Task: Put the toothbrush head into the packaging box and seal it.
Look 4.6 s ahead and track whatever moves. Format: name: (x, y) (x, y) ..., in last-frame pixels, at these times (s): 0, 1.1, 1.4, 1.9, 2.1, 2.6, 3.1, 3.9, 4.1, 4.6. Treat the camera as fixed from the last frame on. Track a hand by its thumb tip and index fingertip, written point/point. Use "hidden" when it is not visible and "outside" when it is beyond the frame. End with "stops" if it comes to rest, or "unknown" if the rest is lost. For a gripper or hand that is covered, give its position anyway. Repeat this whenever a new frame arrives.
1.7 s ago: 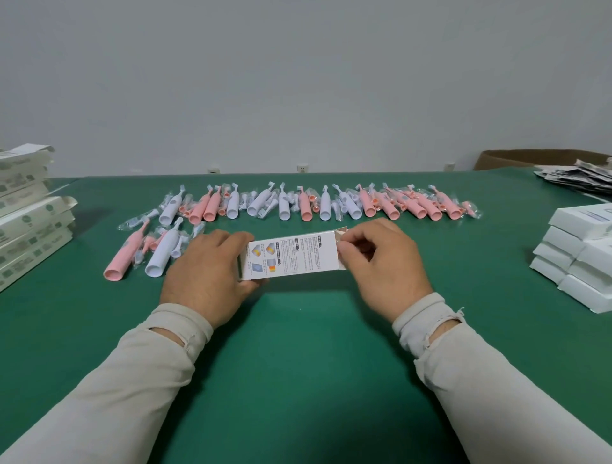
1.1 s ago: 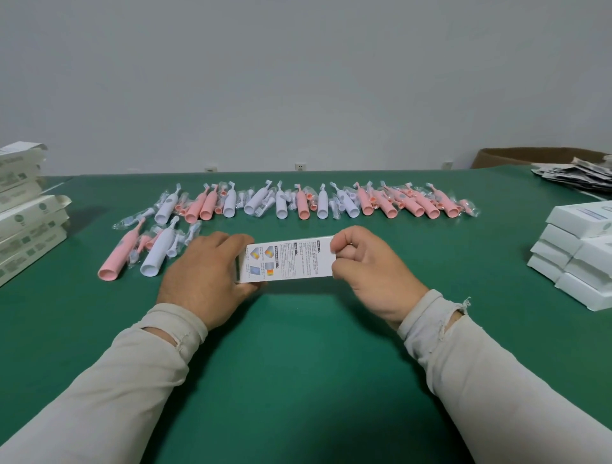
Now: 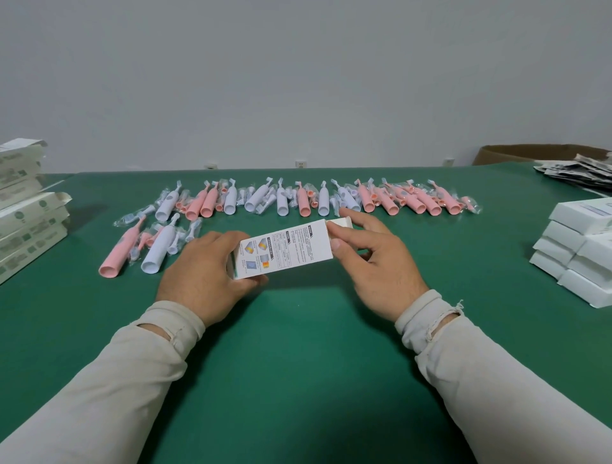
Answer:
white printed toothbrush box: (280, 249) (282, 248) (282, 247) (284, 247) (314, 244) (562, 182) outside hidden hidden hidden
white printed toothbrush box: (17, 153) (17, 153) (17, 153) (17, 153) (17, 153) (17, 153) (17, 153) (17, 153) (17, 153) outside
left hand: (265, 275)/(252, 243) (265, 271)/(252, 239) (265, 271)/(251, 239) (269, 272)/(251, 229) (283, 283)/(272, 229) (376, 270)/(369, 242) (357, 297)/(358, 286) (225, 283)/(228, 272) (166, 275)/(162, 256) outside
right hand: (333, 240)/(321, 223) (333, 235)/(341, 236) (332, 234)/(335, 240) (328, 239)/(332, 236) (352, 224)/(362, 223) (512, 197)/(530, 198) outside (259, 254)/(256, 257) (256, 275)/(253, 283) (256, 277)/(255, 286)

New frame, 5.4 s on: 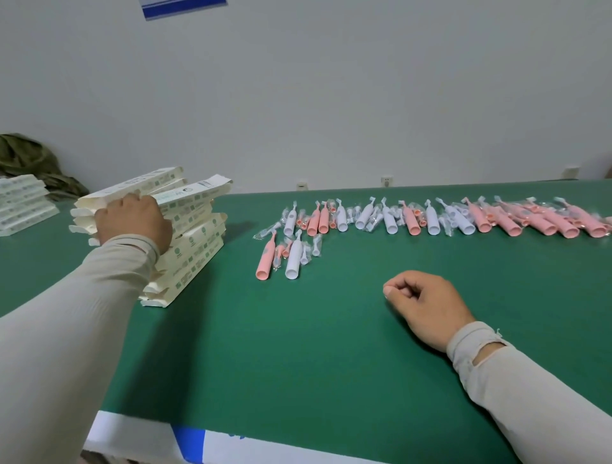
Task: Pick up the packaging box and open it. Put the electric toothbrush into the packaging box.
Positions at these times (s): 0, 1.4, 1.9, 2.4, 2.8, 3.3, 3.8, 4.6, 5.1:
white printed toothbrush box: (177, 196) (361, 235) (336, 253) (344, 252) (351, 251) (352, 255) (348, 251) (403, 249) (399, 255)
left hand: (155, 217)/(142, 211) (383, 234)/(384, 245) (331, 221)/(348, 235) (351, 229)/(353, 232) (357, 232)/(372, 247) (356, 229)/(372, 244) (353, 228)/(357, 232) (380, 293)/(365, 236) (387, 276)/(357, 266)
right hand: (385, 289)/(387, 298) (385, 269)/(380, 280) (382, 274)/(388, 278) (371, 283)/(371, 280) (372, 283)/(381, 281) (373, 287)/(376, 277) (382, 276)/(377, 264) (464, 221)/(434, 232) (435, 254)/(426, 254)

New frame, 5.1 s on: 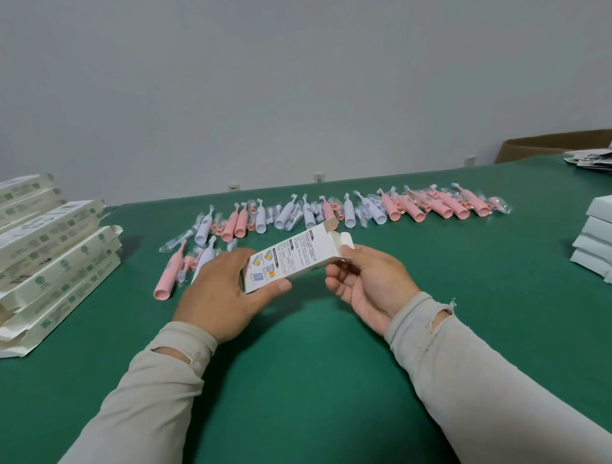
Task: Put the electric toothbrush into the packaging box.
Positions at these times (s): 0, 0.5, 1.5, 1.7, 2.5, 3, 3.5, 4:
white printed toothbrush box: (289, 256) (276, 261) (157, 207) (159, 204) (238, 227) (278, 248) (293, 260) (279, 252)
white electric toothbrush: (205, 259) (205, 259) (191, 276) (192, 277) (316, 309) (359, 216) (379, 247) (337, 241)
white brush head in clear wrapper: hidden hidden hidden hidden (357, 265) (364, 276) stops
left hand: (287, 279)/(262, 271) (271, 283)/(249, 271) (162, 240)/(125, 231) (164, 238)/(128, 231) (230, 261)/(208, 238) (249, 276)/(243, 242) (269, 281)/(264, 245) (255, 277)/(249, 245)
right hand: (339, 249)/(331, 250) (332, 257)/(317, 229) (218, 267)/(195, 258) (209, 278)/(190, 265) (330, 302)/(298, 296) (367, 233)/(355, 203) (355, 257)/(336, 255) (385, 231)/(377, 227)

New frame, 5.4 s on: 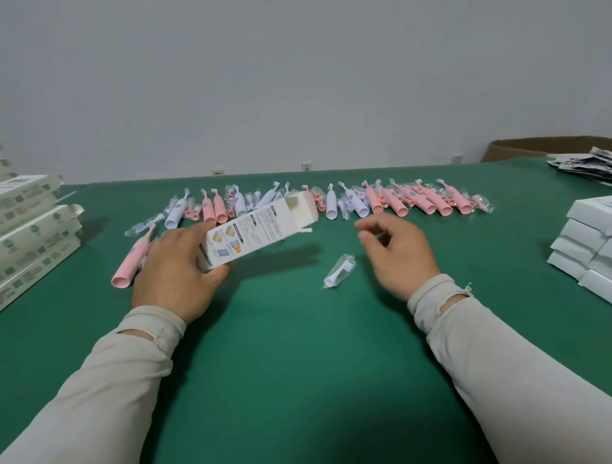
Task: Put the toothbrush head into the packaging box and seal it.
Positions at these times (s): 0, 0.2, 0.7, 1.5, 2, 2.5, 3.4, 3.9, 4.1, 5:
white printed toothbrush box: (254, 231) (248, 230) (262, 242) (201, 210) (226, 211) (257, 232) (279, 246) (279, 248) (275, 243) (277, 250)
white brush head in clear wrapper: (339, 272) (336, 277) (328, 232) hidden hidden hidden hidden hidden hidden hidden
white brush head in clear wrapper: (260, 240) (260, 240) (260, 240) (260, 240) (274, 272) (339, 225) hidden hidden hidden hidden
left hand: (224, 261)/(215, 228) (222, 259)/(212, 227) (228, 267)/(221, 229) (178, 245)/(160, 219) (198, 247)/(181, 215) (225, 263)/(215, 225) (252, 274)/(249, 232) (249, 276)/(248, 238) (251, 272)/(247, 234) (258, 277)/(252, 241)
right hand: (361, 232)/(351, 223) (350, 270)/(330, 256) (345, 239)/(344, 239) (301, 244)/(285, 232) (282, 271)/(266, 262) (355, 214)/(365, 214) (329, 218)/(326, 229) (334, 262)/(320, 198) (328, 246)/(313, 218) (329, 234)/(317, 211)

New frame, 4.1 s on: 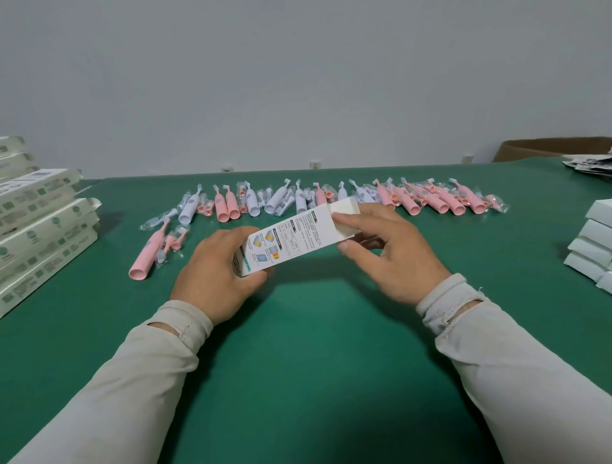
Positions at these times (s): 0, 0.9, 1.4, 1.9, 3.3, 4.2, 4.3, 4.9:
white printed toothbrush box: (290, 238) (292, 245) (292, 237) (304, 229) (446, 215) outside outside hidden
left hand: (266, 266)/(262, 229) (272, 272)/(267, 236) (271, 269)/(264, 230) (291, 271)/(272, 220) (404, 234)/(436, 225) (355, 249)/(375, 243) (355, 249)/(375, 243) (323, 278)/(314, 295)
right hand: (343, 242)/(329, 214) (345, 230)/(333, 207) (345, 220)/(345, 204) (342, 222)/(351, 190) (431, 264)/(435, 233) outside outside unknown

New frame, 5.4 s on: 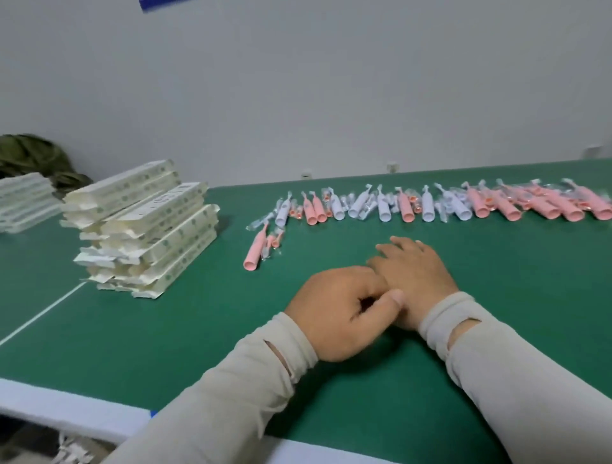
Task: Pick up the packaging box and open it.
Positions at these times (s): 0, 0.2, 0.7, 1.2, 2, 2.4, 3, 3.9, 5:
white printed toothbrush box: (156, 209) (156, 209) (157, 192) (436, 198) (320, 221) (340, 206) (337, 220) (347, 223) (350, 245)
left hand: (398, 293)/(374, 312) (210, 217)/(196, 207) (126, 203)/(122, 205) (411, 257)/(410, 246) (318, 206)/(340, 217) (352, 215)/(370, 223) (337, 209)/(364, 228) (345, 213)/(376, 232) (340, 270)/(315, 253)
right hand: (369, 280)/(365, 265) (351, 281)/(356, 265) (351, 271)/(356, 254) (417, 231)/(402, 228) (352, 269)/(362, 266) (362, 265)/(374, 271) (366, 260)/(365, 252) (370, 250)/(383, 245) (394, 243)/(382, 235)

